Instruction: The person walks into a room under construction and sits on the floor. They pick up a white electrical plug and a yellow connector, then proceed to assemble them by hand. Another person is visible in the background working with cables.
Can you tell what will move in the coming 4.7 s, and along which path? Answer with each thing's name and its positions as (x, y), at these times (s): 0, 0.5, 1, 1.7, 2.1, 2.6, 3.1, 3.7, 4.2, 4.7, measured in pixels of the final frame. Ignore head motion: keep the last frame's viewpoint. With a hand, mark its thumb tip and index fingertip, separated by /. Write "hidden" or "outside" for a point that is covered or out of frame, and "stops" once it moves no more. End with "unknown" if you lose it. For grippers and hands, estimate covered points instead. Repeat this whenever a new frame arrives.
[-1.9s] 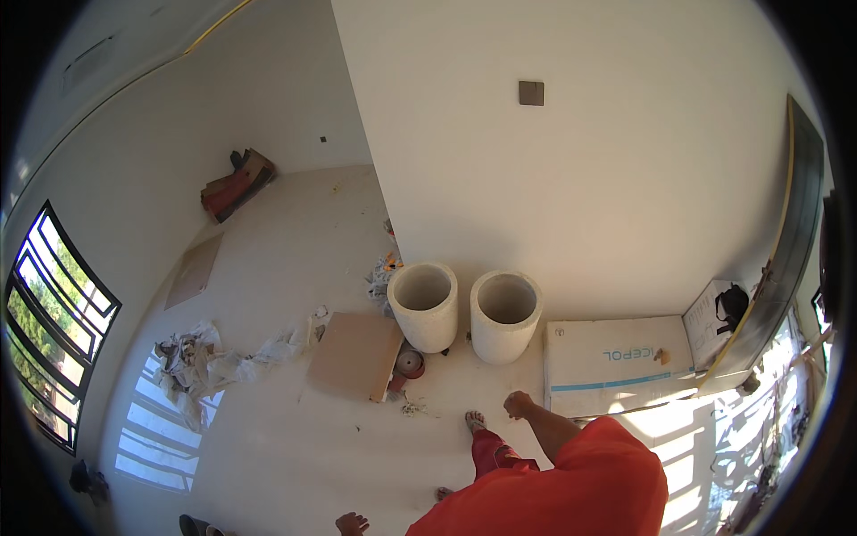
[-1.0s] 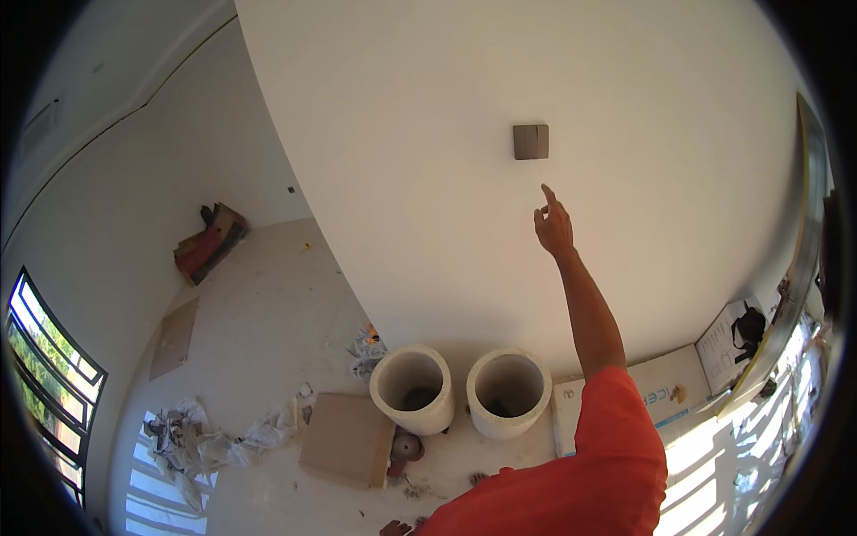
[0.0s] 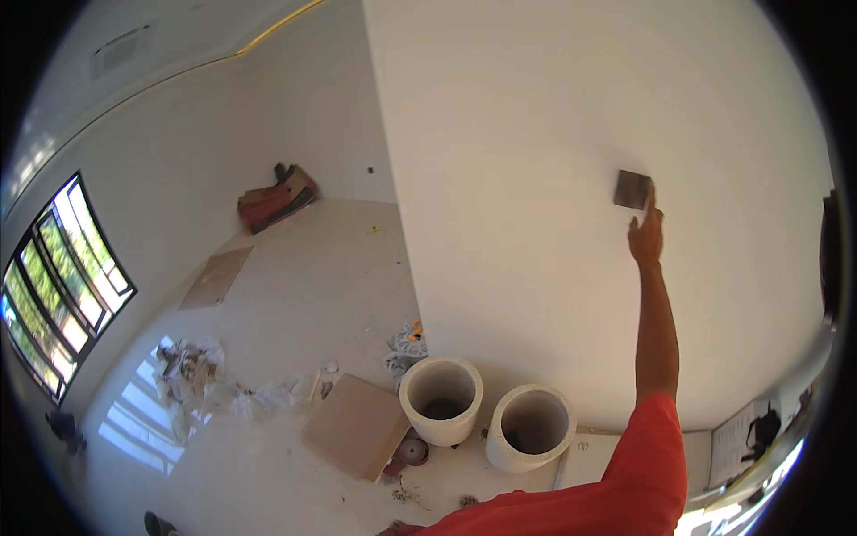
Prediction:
left hand: (410, 501)/(417, 503) outside outside outside outside (218, 468)/(226, 474) (197, 423)/(201, 429) (227, 315)/(232, 321) (243, 304)/(244, 308) (267, 263)/(267, 265)
right hand: (637, 220)/(654, 184) (497, 436)/(494, 430) (473, 469)/(477, 471) (375, 490)/(379, 485) (364, 480)/(372, 484) (287, 407)/(292, 409) (291, 417)/(296, 422) (291, 382)/(293, 387) (304, 286)/(307, 290) (314, 299)/(313, 302)

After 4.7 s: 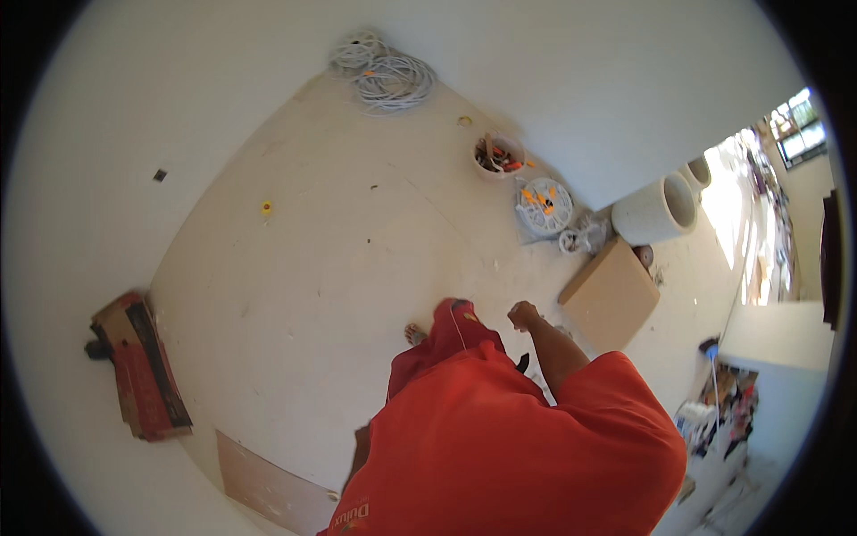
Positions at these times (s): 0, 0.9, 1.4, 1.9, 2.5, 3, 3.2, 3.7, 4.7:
left hand: (375, 422)/(376, 421) (294, 202)/(293, 206) (271, 125)/(267, 132) (271, 110)/(268, 117) (270, 61)/(265, 67) (285, 64)/(283, 67) (286, 60)/(284, 62) (346, 61)/(345, 64) (425, 136)/(421, 137)
right hand: (512, 322)/(514, 326) (380, 153)/(385, 156) (357, 184)/(367, 197) (325, 130)/(324, 137) (327, 65)/(329, 67) (292, 93)/(290, 98) (259, 111)/(253, 114) (283, 173)/(285, 174) (343, 229)/(337, 231)

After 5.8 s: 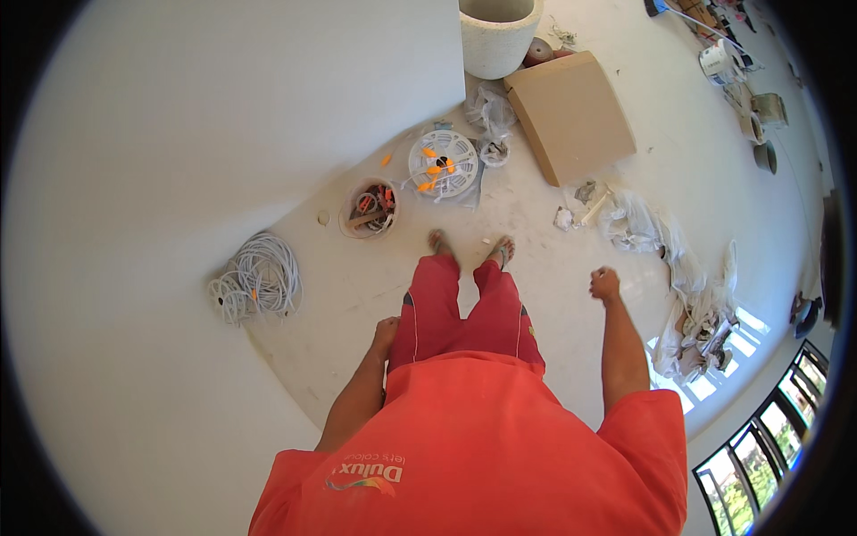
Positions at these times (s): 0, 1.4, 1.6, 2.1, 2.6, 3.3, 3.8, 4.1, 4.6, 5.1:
short white power cord with plug and yellow inline adapter: (449, 166) (449, 166) (449, 166) (449, 166) (449, 166) (447, 170) (446, 165) (443, 165) (448, 162) (454, 148)
left hand: (403, 317)/(405, 317) (520, 204)/(504, 204) (511, 221)/(493, 225) (496, 293)/(478, 302) (468, 208)/(467, 213) (449, 169)/(439, 163) (445, 160)/(443, 159) (441, 160)/(439, 161) (448, 157)/(442, 159) (444, 187)/(443, 179)
right hand: (590, 271)/(591, 275) (617, 250)/(614, 254) (579, 255)/(580, 254) (592, 313)/(593, 316) (514, 196)/(513, 188) (504, 157)/(501, 146) (496, 157)/(493, 146) (477, 156)/(472, 147) (447, 168)/(447, 168) (450, 149)/(454, 152)

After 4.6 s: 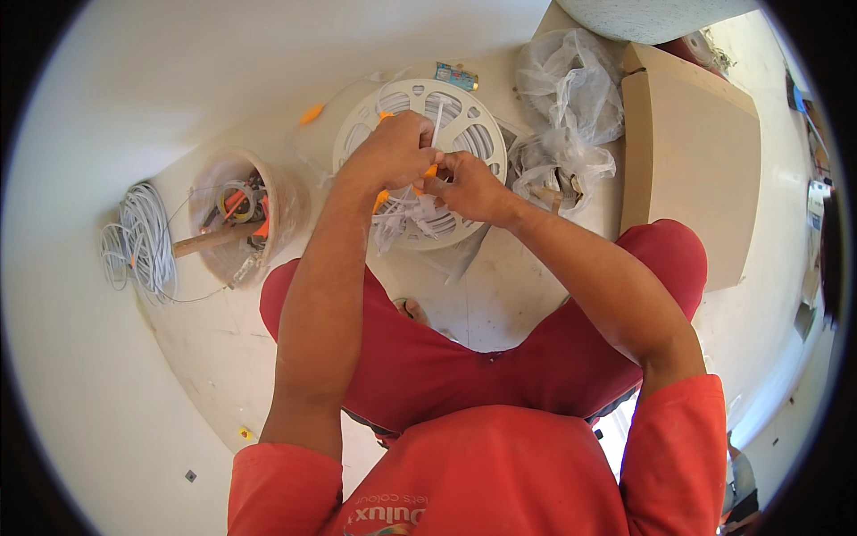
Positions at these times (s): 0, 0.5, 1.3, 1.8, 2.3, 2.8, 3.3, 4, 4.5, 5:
short white power cord with plug and yellow inline adapter: (430, 172) (459, 141) (509, 69) (506, 72) (470, 91) (471, 108) (468, 94) (469, 102) (472, 110) (475, 152)
left hand: (436, 158)/(418, 158) (403, 221)/(409, 200) (422, 198)/(402, 164) (375, 28)/(394, 23) (468, 103)/(467, 88) (474, 93)/(480, 108) (466, 96)/(477, 107) (465, 103)/(478, 102) (468, 101)/(479, 104) (474, 106)/(476, 114)
right hand: (420, 187)/(425, 183) (448, 140)/(457, 151) (505, 60)/(495, 77) (511, 56)/(499, 91) (483, 67)/(482, 92) (497, 61)/(491, 95) (488, 71)/(494, 101) (482, 87)/(495, 111) (482, 80)/(492, 109) (490, 61)/(485, 100)

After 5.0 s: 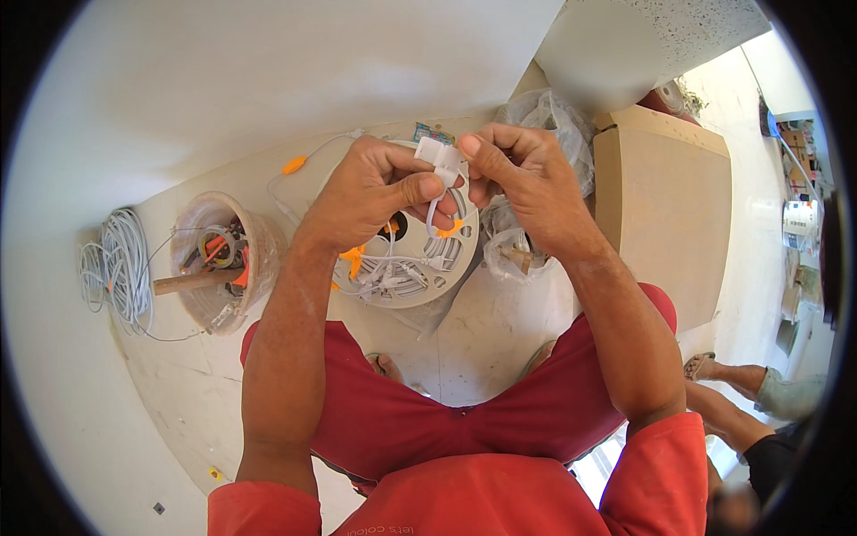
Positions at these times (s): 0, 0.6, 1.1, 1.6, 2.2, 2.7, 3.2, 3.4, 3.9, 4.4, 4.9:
short white power cord with plug and yellow inline adapter: (449, 225) (450, 215) (492, 154) (478, 141) (411, 102) (450, 156) (508, 178) (522, 189) (524, 197) (484, 194) (469, 199)
left hand: (449, 181)/(452, 185) (398, 125)/(425, 136) (406, 108)/(427, 108) (465, 171)/(473, 185) (412, 179)/(430, 181) (326, 298)/(318, 256) (299, 264)/(331, 257) (309, 273)/(348, 264) (416, 311)/(402, 241) (420, 308)/(410, 263) (372, 270)/(328, 214)
right hand: (466, 137)/(460, 173) (455, 147)/(437, 164) (481, 165)/(492, 150) (490, 111)/(480, 136) (427, 83)/(409, 105) (479, 127)/(458, 137) (558, 148)/(504, 148) (567, 150)/(513, 163) (551, 141)/(512, 170) (477, 140)/(455, 162) (435, 185)/(442, 200)

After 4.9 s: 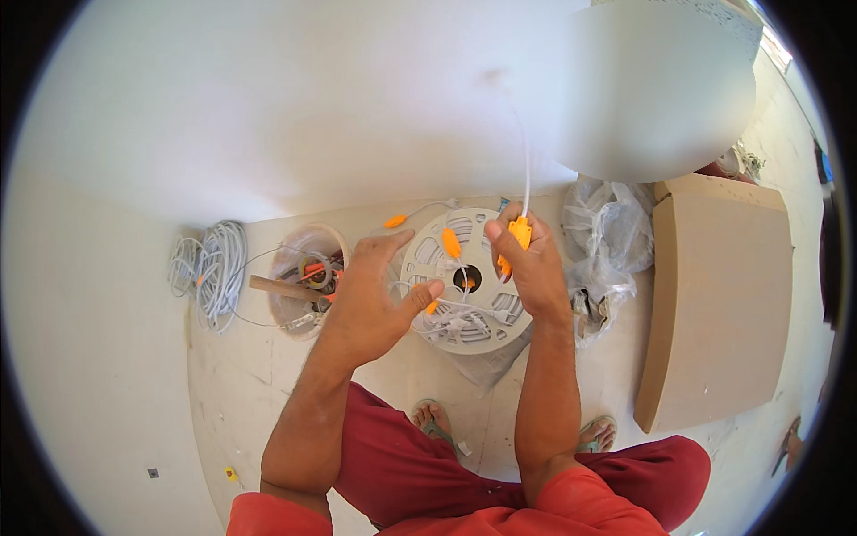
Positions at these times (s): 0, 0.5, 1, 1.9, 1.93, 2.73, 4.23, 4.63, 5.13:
short white power cord with plug and yellow inline adapter: (517, 239) (451, 295) (441, 316) (419, 281) (418, 281) (420, 294) (437, 324) (443, 326) (436, 333)
left hand: (432, 278)/(409, 235) (329, 212)/(343, 183) (310, 219)/(347, 209) (384, 237)/(389, 245) (384, 238)/(389, 245) (390, 239)/(393, 258) (400, 250)/(448, 250) (400, 263)/(453, 256) (380, 246)/(442, 267)
right hand: (490, 223)/(498, 240) (425, 330)/(450, 316) (438, 343)/(438, 327) (431, 255)/(424, 252) (431, 255)/(423, 252) (433, 255)/(428, 236) (436, 271)/(438, 240) (427, 286)/(437, 239) (427, 286)/(433, 252)

